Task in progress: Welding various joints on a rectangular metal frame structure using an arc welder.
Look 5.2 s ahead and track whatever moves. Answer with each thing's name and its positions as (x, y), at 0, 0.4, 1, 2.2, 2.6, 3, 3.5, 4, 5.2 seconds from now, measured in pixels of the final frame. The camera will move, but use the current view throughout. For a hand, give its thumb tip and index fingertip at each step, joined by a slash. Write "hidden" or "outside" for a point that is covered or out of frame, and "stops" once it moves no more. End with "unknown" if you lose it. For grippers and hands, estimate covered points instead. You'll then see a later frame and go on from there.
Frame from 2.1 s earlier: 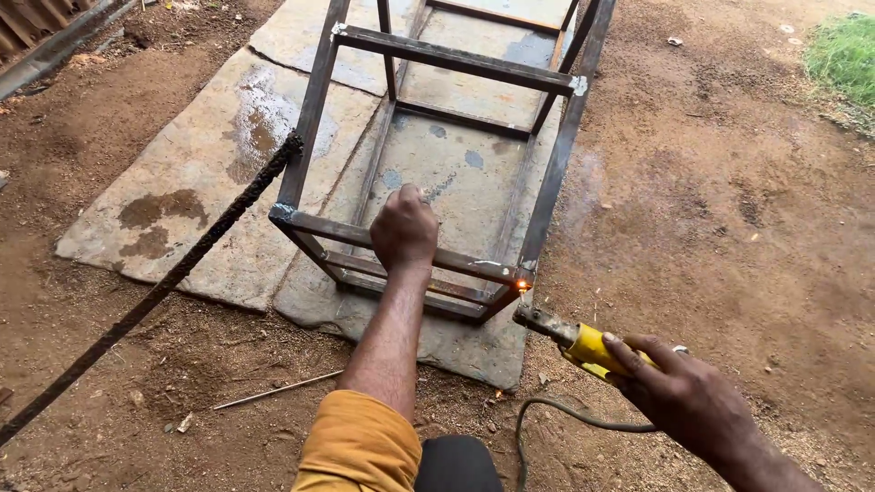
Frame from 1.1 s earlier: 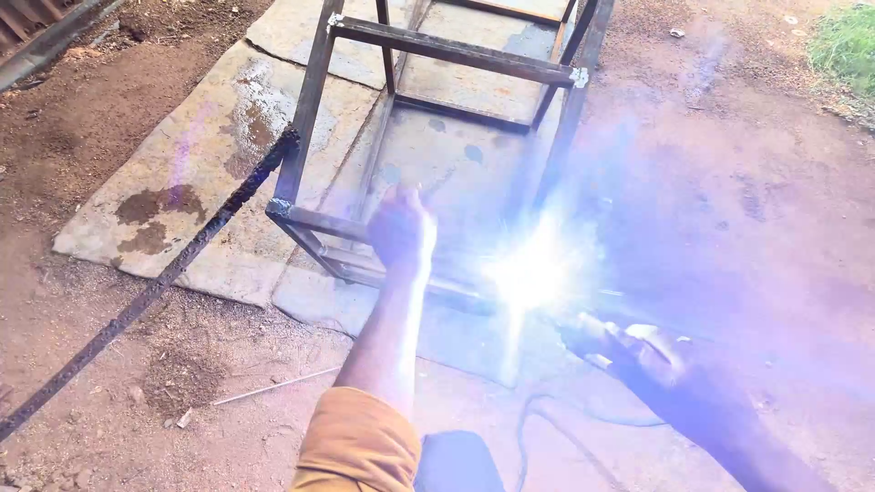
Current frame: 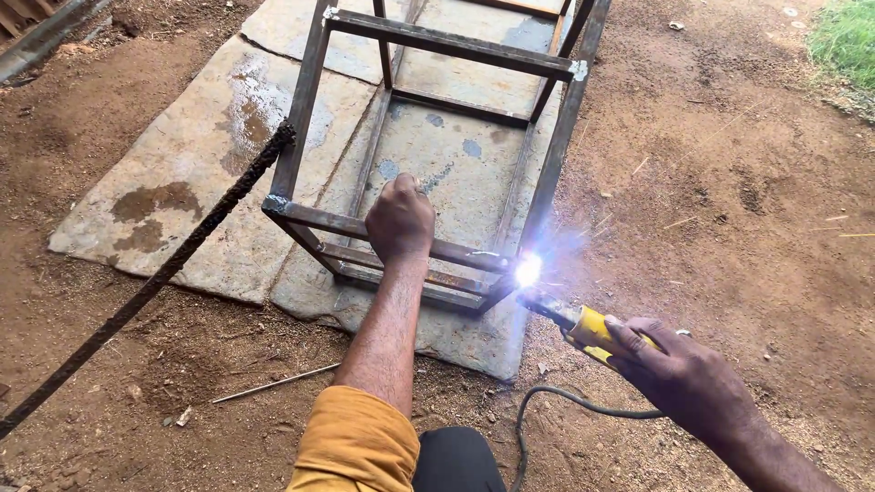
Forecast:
yellow electrode holder: (589, 329) (589, 336) (594, 329) (573, 363) (555, 359) (546, 362) (546, 361) (549, 364) (608, 354)
right hand: (615, 371)/(604, 316) (618, 377)/(603, 328) (621, 367)/(615, 314) (563, 384)/(578, 335) (552, 380)/(556, 339) (545, 380)/(550, 340) (543, 381)/(549, 338) (545, 384)/(547, 338) (602, 379)/(579, 341)

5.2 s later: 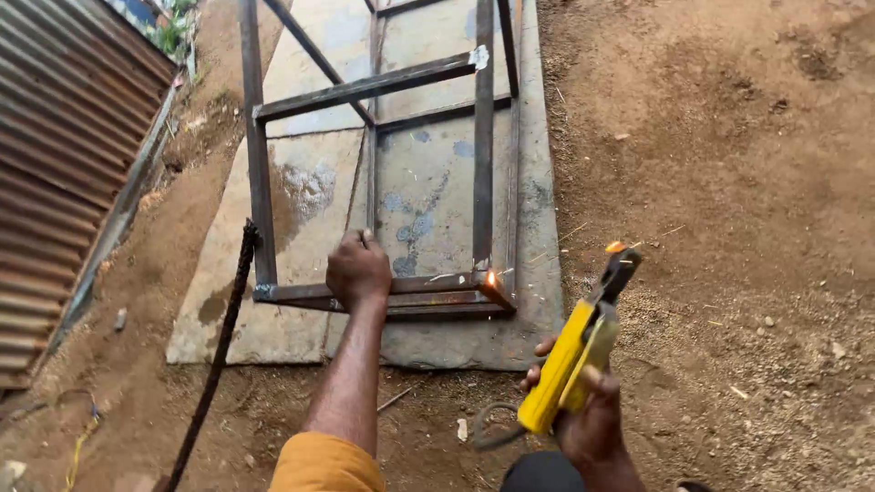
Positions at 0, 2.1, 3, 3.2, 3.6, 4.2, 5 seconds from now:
yellow electrode holder: (580, 342) hidden (655, 334) (647, 328) (676, 331) (672, 348) (781, 336)
long thin welding rod: (390, 402) (368, 404) (404, 386) (427, 375) (393, 397) (433, 373) (604, 248)
left hand: (363, 242)/(364, 242) (397, 404)/(406, 386) (466, 356)/(475, 323) (469, 343)/(484, 319) (468, 355)/(474, 319) (466, 358)/(483, 329) (386, 300)/(362, 270)
right hand: (566, 375)/(557, 333) (773, 420)/(778, 369) (654, 362)/(648, 328) (651, 358)/(643, 317) (667, 359)/(673, 353) (661, 392)/(669, 325) (751, 326)/(731, 314)

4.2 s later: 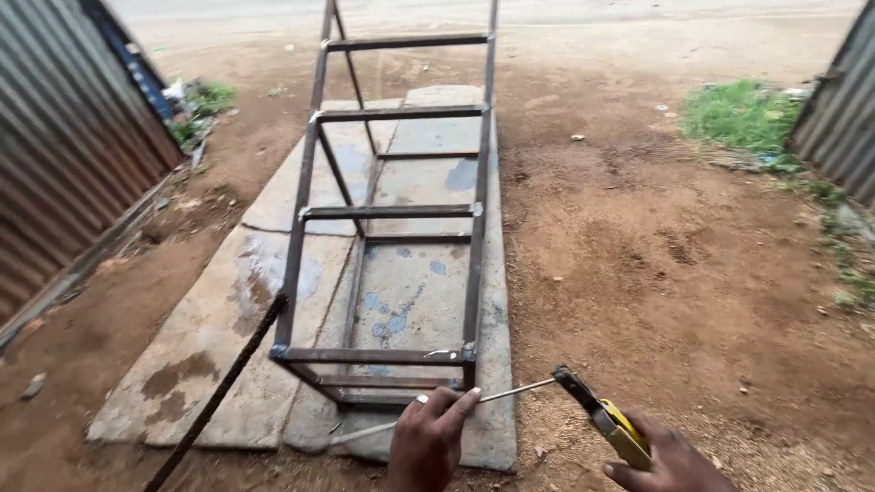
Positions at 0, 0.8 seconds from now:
yellow electrode holder: (614, 426) (688, 440)
long thin welding rod: (444, 411) (557, 348)
left hand: (457, 414)/(474, 389) (414, 344)/(393, 320)
right hand: (608, 460)/(610, 411) (666, 428)/(650, 419)

